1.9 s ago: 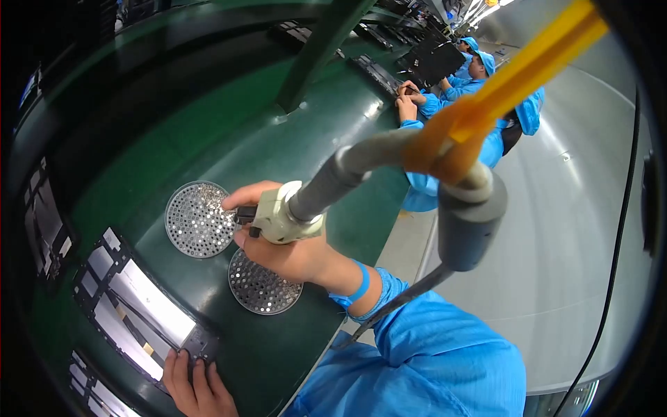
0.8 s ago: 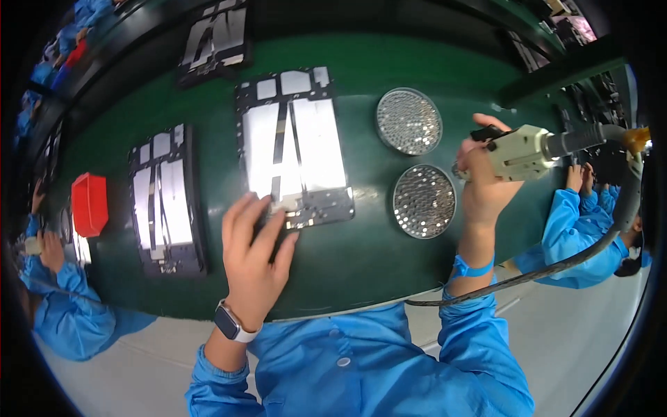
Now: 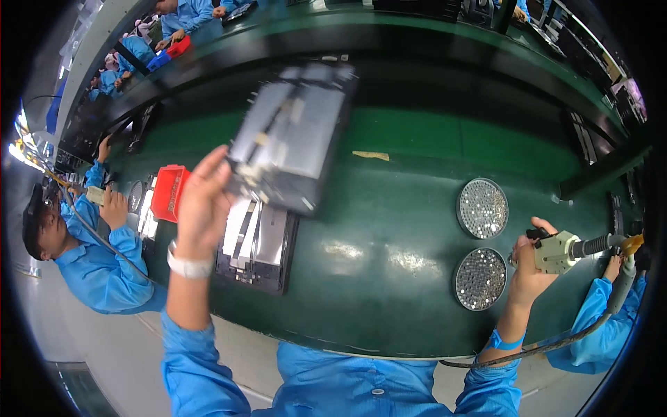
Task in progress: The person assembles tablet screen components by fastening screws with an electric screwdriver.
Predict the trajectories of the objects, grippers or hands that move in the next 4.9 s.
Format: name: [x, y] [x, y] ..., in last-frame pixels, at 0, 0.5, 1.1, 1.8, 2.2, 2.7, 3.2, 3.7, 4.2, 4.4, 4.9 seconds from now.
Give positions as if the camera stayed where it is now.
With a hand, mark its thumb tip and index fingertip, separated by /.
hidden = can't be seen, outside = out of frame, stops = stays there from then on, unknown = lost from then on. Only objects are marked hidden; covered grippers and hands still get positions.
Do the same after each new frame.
pale green electric screwdriver: [554, 253] [553, 253] [552, 242] [554, 245] [561, 255] [540, 255] [542, 256] [543, 258] [542, 256] [543, 256] [546, 250]
tablet screen assembly: [292, 136] [236, 97] [225, 108] stops
tablet screen assembly: [318, 87] [318, 87] [314, 91] [387, 196] stops
left hand: [226, 164]/[231, 145] [205, 115]/[201, 112] [301, 95]/[296, 101] [356, 232]/[351, 209] [393, 276]/[403, 266] [400, 266]/[406, 258] [398, 285]/[406, 263] [399, 298]/[410, 269] [395, 280]/[408, 259] [394, 279]/[408, 259] [396, 273]/[408, 259]
right hand: [523, 237]/[538, 218] [524, 237]/[538, 221] [523, 229]/[535, 214] [513, 234]/[540, 219] [512, 247]/[527, 226] [495, 250]/[504, 234] [498, 252]/[506, 235] [501, 254]/[508, 234] [495, 252]/[504, 232] [494, 252]/[504, 234] [490, 247]/[495, 217]

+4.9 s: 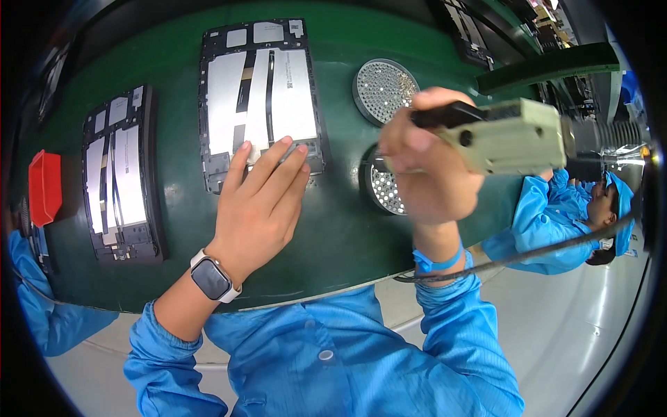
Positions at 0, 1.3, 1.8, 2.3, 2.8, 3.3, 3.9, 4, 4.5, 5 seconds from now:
pale green electric screwdriver: [500, 138] [493, 151] [492, 146] [485, 122] [420, 114] [393, 111] [510, 132] [510, 133] [501, 131] [517, 117]
tablet screen assembly: [260, 104] [268, 106] [278, 103] [246, 114] [228, 117] [234, 114] [282, 106] [290, 104] [303, 105] [261, 30]
left hand: [292, 191]/[302, 171] [291, 196]/[302, 169] [291, 194]/[302, 171] [280, 188]/[284, 169] [280, 183]/[279, 170] [280, 170]/[283, 156] [279, 182]/[280, 168] [278, 183]/[279, 168] [281, 183]/[279, 165] [244, 88]/[238, 75]
right hand: [415, 136]/[416, 95] [436, 141]/[442, 119] [434, 137]/[439, 117] [402, 119]/[386, 70] [315, 141]/[305, 102] [295, 140]/[291, 108] [446, 122]/[450, 92] [441, 123]/[448, 93] [426, 122]/[445, 97] [458, 111]/[459, 86]

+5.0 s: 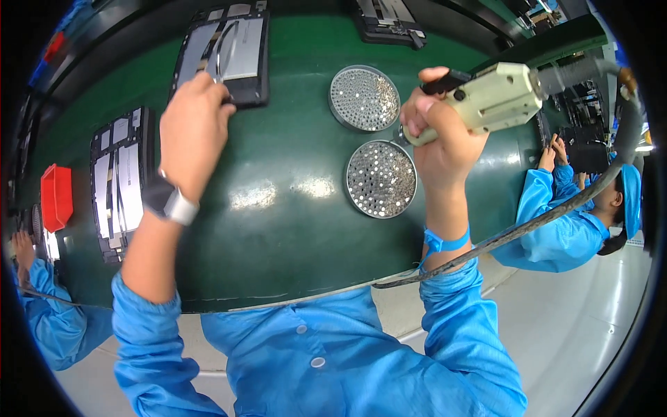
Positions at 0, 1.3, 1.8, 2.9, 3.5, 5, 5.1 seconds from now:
pale green electric screwdriver: [492, 99] [431, 142] [449, 133] [409, 124] [436, 147] [479, 131] [479, 131]
tablet screen assembly: [224, 54] [122, 55] stops
tablet screen assembly: [388, 19] [365, 1] [352, 2] [261, 115] [259, 123] [265, 120] [266, 120]
left hand: [229, 106]/[223, 94] [346, 48]/[340, 14] [332, 16]/[321, 9] [197, 187]/[192, 171] [208, 209]/[196, 184] [307, 204]/[309, 193] [310, 200]/[311, 188]
right hand: [426, 102]/[425, 76] [378, 141]/[389, 117] [392, 136]/[400, 113] [373, 130]/[382, 107] [379, 142]/[387, 115] [409, 133]/[416, 103] [409, 134]/[416, 104]

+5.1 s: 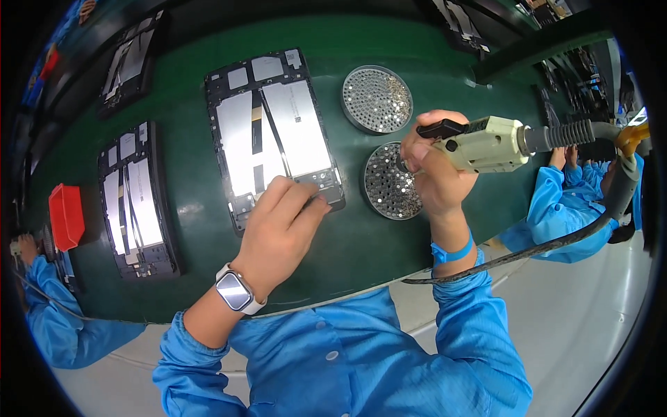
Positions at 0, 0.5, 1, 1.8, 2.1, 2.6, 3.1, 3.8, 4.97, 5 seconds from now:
pale green electric screwdriver: [484, 145] [455, 155] [501, 143] [549, 159] [548, 161] [512, 155] [446, 175] [473, 141] [454, 165] [444, 163]
tablet screen assembly: [272, 138] [271, 139] [272, 140] [270, 138] [270, 138] [271, 140] [267, 142] [267, 142] [257, 148] [256, 149]
left hand: [320, 212]/[321, 201] [321, 212]/[320, 200] [321, 211]/[320, 201] [400, 210]/[400, 188] [376, 216]/[379, 202] [318, 210]/[321, 197] [316, 217]/[321, 200] [304, 220]/[301, 204] [292, 208]/[293, 199] [292, 208]/[294, 199]
right hand: [415, 148]/[422, 118] [370, 177]/[366, 134] [464, 158]/[451, 103] [522, 169]/[518, 114] [512, 172]/[508, 119] [439, 174]/[437, 114] [350, 191]/[352, 156] [416, 150]/[410, 115] [371, 181]/[372, 134] [356, 185]/[354, 138]

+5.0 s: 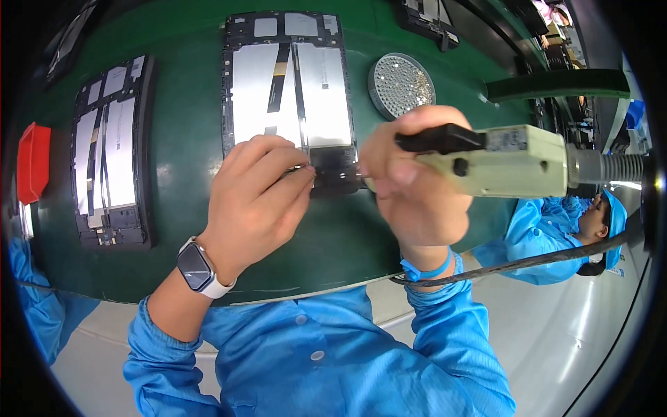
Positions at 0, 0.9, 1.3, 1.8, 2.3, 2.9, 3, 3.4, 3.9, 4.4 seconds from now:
pale green electric screwdriver: [500, 163] [465, 142] [540, 161] [526, 159] [547, 142] [493, 116] [495, 118] [495, 125] [515, 141] [504, 131]
tablet screen assembly: [289, 102] [291, 104] [306, 107] [328, 103] [311, 65] outside stops
tablet screen assembly: [427, 21] [427, 21] [427, 21] [427, 21] [427, 21] [427, 21] [427, 21] [419, 6] [371, 70] [300, 104]
left hand: [300, 184]/[307, 173] [306, 190]/[305, 176] [305, 202]/[312, 176] [313, 202]/[312, 177] [274, 154]/[275, 125] [306, 9]/outside [334, 18]/outside outside [219, 112]/[214, 82] [289, 216]/[302, 204]
right hand: [403, 166]/[413, 116] [358, 159]/[363, 115] [477, 148]/[488, 108] [456, 145]/[464, 103] [488, 126]/[482, 88] [444, 113]/[447, 91] [443, 113]/[446, 93] [444, 118]/[448, 98] [462, 128]/[469, 101] [448, 119]/[457, 96]

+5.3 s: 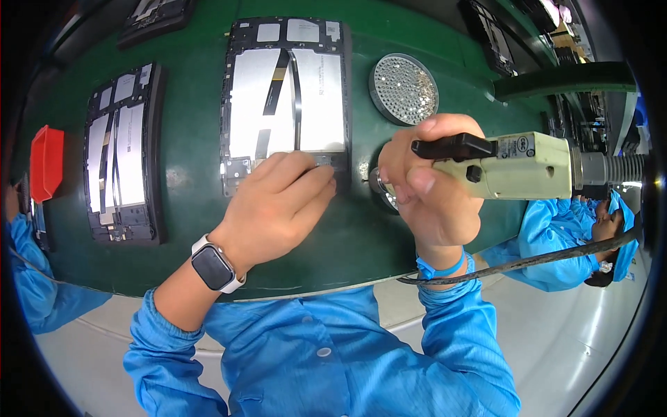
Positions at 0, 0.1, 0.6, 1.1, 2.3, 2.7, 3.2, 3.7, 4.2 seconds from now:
pale green electric screwdriver: [507, 167] [501, 164] [487, 170] [474, 170] [508, 142] [489, 138] [456, 148] [513, 145] [521, 142]
tablet screen assembly: [287, 106] [285, 106] [281, 106] [281, 106] [288, 102] [280, 104] [277, 102] [287, 106] [312, 94]
left hand: [314, 202]/[325, 186] [317, 203]/[329, 187] [321, 196]/[323, 182] [311, 200]/[321, 180] [299, 190]/[310, 176] [298, 194]/[306, 177] [299, 195]/[306, 174] [308, 188]/[309, 169] [309, 188]/[307, 166]
right hand: [409, 177]/[421, 122] [403, 177]/[414, 121] [393, 172]/[404, 119] [364, 174]/[376, 132] [450, 131]/[455, 106] [374, 148]/[379, 96] [341, 158]/[341, 115] [426, 139]/[424, 88] [448, 128]/[462, 97]

